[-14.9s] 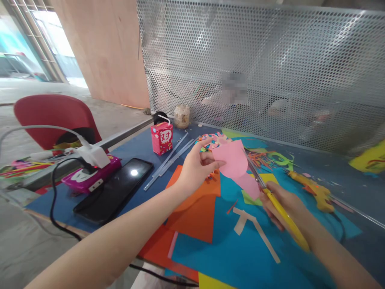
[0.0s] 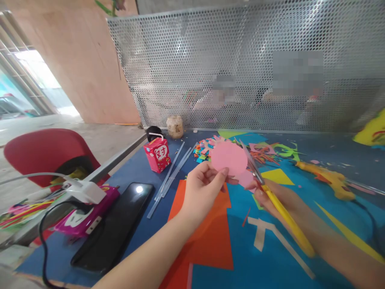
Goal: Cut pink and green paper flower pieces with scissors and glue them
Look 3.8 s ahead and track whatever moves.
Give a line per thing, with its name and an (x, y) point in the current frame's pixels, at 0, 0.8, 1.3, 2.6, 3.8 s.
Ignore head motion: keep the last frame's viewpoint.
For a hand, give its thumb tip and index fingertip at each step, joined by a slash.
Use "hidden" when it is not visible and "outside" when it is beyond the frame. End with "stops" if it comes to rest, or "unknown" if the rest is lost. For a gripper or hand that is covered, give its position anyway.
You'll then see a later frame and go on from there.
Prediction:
left hand: (229, 166)/(225, 175) (233, 167)/(227, 176) (227, 164)/(220, 175) (222, 163)/(219, 169) (219, 161)/(216, 168)
right hand: (251, 189)/(247, 192) (250, 187)/(254, 196) (250, 187)/(257, 199) (251, 188)/(259, 201) unknown

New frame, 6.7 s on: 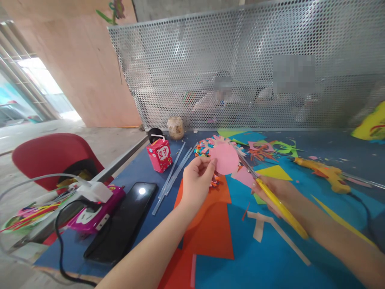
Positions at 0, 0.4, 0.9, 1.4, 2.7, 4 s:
left hand: (218, 159)/(216, 165) (214, 156)/(213, 162) (216, 157)/(213, 161) (213, 155)/(211, 156) (211, 156)/(210, 156) (225, 164)/(216, 154)

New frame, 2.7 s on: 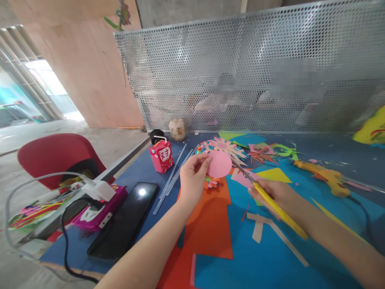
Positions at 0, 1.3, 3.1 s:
left hand: (212, 157)/(211, 158) (226, 165)/(217, 156) (221, 162)/(209, 156)

